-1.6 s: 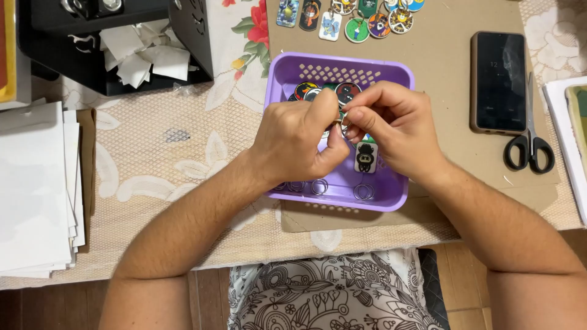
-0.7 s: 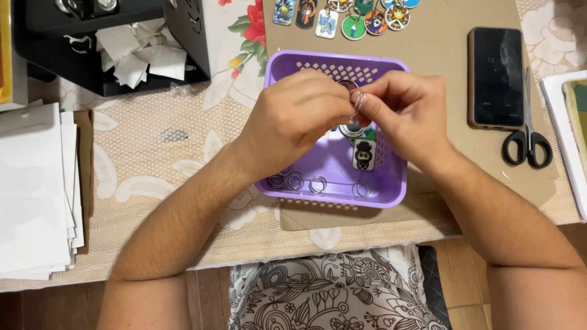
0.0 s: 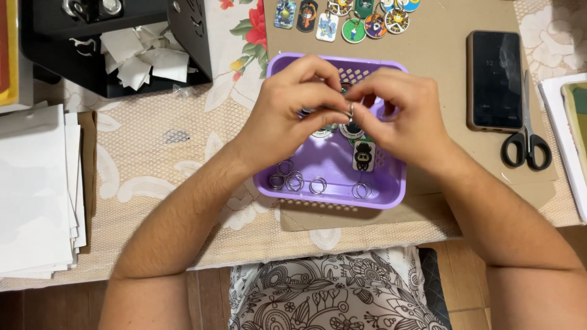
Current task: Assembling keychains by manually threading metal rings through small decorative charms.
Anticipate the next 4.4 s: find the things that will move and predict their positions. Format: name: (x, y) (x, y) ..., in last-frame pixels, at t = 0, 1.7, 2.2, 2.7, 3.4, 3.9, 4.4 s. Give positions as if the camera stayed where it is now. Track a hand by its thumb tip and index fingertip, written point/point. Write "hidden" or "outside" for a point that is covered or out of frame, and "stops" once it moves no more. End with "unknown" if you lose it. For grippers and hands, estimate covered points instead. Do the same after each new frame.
white rectangular charm with black figure: (363, 156) (363, 156) (363, 156) (363, 156) (366, 165) (364, 160) (330, 113)
metal split ring: hidden (276, 153) (276, 153) (276, 153) hidden hidden (314, 61)
left hand: (348, 116)/(345, 112) (292, 55)/(295, 48) (282, 51)/(285, 45) (283, 60)/(286, 56) (289, 146)/(300, 134) (320, 145)/(310, 140) (318, 67)/(322, 74)

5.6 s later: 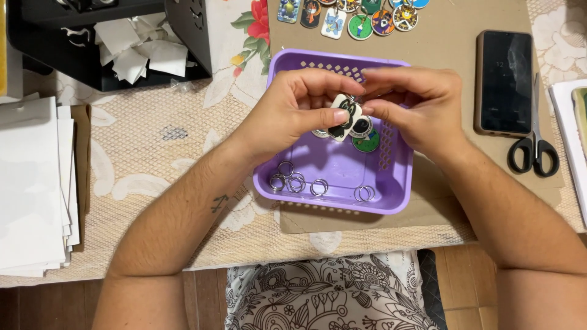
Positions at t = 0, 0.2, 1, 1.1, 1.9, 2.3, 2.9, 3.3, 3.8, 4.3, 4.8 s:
white rectangular charm with black figure: (343, 117) (342, 121) (343, 101) (344, 101) (339, 112) (336, 118) (337, 131) (347, 148) (347, 159) (354, 114) (352, 117)
metal split ring: (354, 97) (357, 97) (363, 97) (361, 96) (358, 112) (356, 118) (353, 128) (351, 141) (351, 154) (360, 111) (353, 113)
left hand: (349, 119)/(361, 91) (348, 120)/(360, 90) (347, 105)/(356, 97) (351, 105)/(355, 106) (350, 115)/(338, 108) (348, 130)/(333, 115) (338, 137)/(325, 130) (338, 148)/(323, 157) (340, 160)/(321, 172) (354, 115)/(352, 113) (350, 131)/(353, 129)
right hand: (361, 111)/(366, 76) (363, 97)/(369, 77) (370, 91)/(370, 84) (369, 93)/(369, 86) (363, 106)/(366, 104) (361, 110)/(359, 110) (356, 121)/(354, 121) (357, 132)/(355, 134) (367, 149)/(359, 149) (363, 107)/(360, 102) (354, 111)/(352, 109)

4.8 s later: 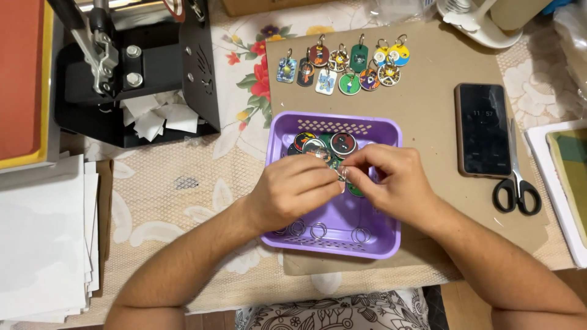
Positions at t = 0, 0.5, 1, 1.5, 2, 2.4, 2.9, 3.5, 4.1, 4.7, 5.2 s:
white rectangular charm with black figure: (339, 182) (339, 180) (340, 181) (415, 108) (404, 70) (403, 80) stops
metal split ring: (342, 172) (344, 172) (346, 172) (421, 90) (406, 54) (407, 70) stops
green-blue patterned rectangular charm: (324, 176) (324, 176) (324, 176) (324, 176) (324, 176) (324, 176) (325, 176) (327, 177) (331, 173) (337, 168) (336, 179)
metal split ring: hidden hidden hidden hidden hidden hidden hidden (350, 152) (353, 146) (353, 165) (353, 164)
left hand: (340, 190)/(343, 187) (336, 179)/(339, 177) (339, 185)/(337, 183) (325, 164)/(322, 176) (312, 166)/(319, 165) (305, 185)/(308, 188) (317, 165)/(323, 166) (316, 178)/(323, 169) (313, 176)/(320, 174) (331, 166)/(336, 152) (342, 176)/(347, 172)
right hand: (344, 167)/(342, 166) (345, 167)/(347, 164) (347, 163)/(353, 167) (416, 90)/(419, 95) (404, 38)/(421, 32) (329, 234)/(325, 232) (331, 231)/(328, 222) (350, 159)/(348, 150) (349, 161)/(349, 138) (354, 164)/(354, 157) (355, 163)/(358, 155)

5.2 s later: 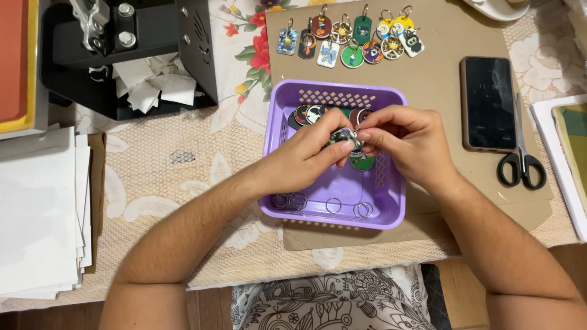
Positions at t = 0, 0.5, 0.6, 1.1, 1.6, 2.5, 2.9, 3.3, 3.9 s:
green-blue patterned rectangular charm: (344, 138) (343, 142) (343, 141) (345, 139) (344, 139) (341, 144) (342, 152) (346, 152) (355, 150)
metal split ring: (358, 136) (359, 138) (360, 138) (359, 138) (358, 138) (356, 146) (353, 151) (352, 164) (358, 144)
left hand: (348, 144)/(352, 140) (357, 146)/(358, 140) (357, 145)/(358, 139) (347, 139)/(353, 135) (348, 141)/(354, 131) (350, 147)/(346, 134) (348, 159)/(340, 148) (346, 171)/(335, 174) (358, 149)/(359, 141)
right hand: (360, 134)/(363, 126) (363, 136)/(363, 126) (364, 135)/(364, 128) (362, 138)/(366, 129) (363, 138)/(366, 132) (361, 140)/(362, 136) (356, 147)/(359, 148) (352, 156)/(358, 160) (359, 138)/(361, 138)

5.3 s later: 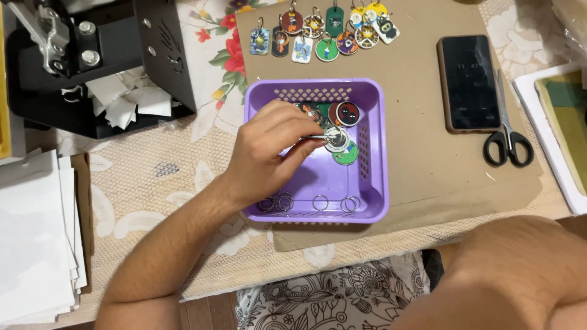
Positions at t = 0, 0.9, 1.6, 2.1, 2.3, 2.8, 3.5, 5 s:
green-blue patterned rectangular charm: (314, 138) hidden hidden (367, 50) (323, 41) (313, 46) (306, 54) (306, 54)
metal split ring: (332, 137) (314, 136) (317, 132) (370, 32) (328, 25) (307, 25) (308, 37) (308, 37)
round white charm with black center: hidden hidden hidden hidden hidden (301, 139) (306, 143) (298, 115)
metal split ring: (320, 203) (320, 203) (320, 203) (320, 203) (320, 203) (320, 203) hidden (327, 116)
left hand: (322, 138)/(319, 132) (318, 139)/(315, 141) (318, 135)/(316, 134) (316, 162)/(307, 148) (314, 172)/(296, 160) (292, 165)/(284, 164) (296, 149)/(299, 135) (308, 122)/(299, 100)

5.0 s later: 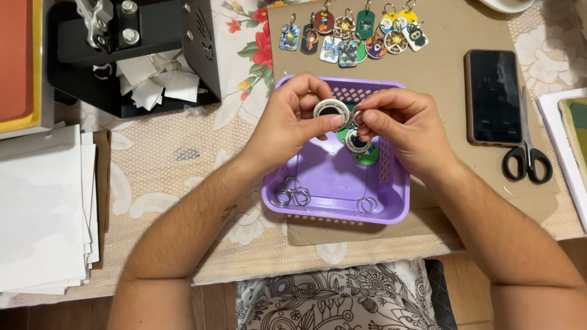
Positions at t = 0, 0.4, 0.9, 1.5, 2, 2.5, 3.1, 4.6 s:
round white charm with black center: (331, 114) (331, 114) (337, 122) (324, 125) (306, 97) (305, 92) (318, 126) (345, 135)
metal split ring: (359, 118) (356, 120) (356, 123) hidden hidden hidden (352, 134) (361, 134)
left hand: (341, 121)/(335, 99) (340, 111)/(338, 101) (353, 127)/(353, 108) (352, 130)/(345, 128) (321, 95)/(321, 91) (319, 92)/(322, 86) (346, 130)/(345, 129) (353, 141)/(354, 134)
right hand: (364, 115)/(361, 106) (362, 117)/(359, 109) (360, 122)/(359, 113) (347, 127)/(345, 111) (319, 148)/(317, 145) (331, 126)/(325, 117) (358, 138)/(358, 137) (366, 127)/(369, 123)

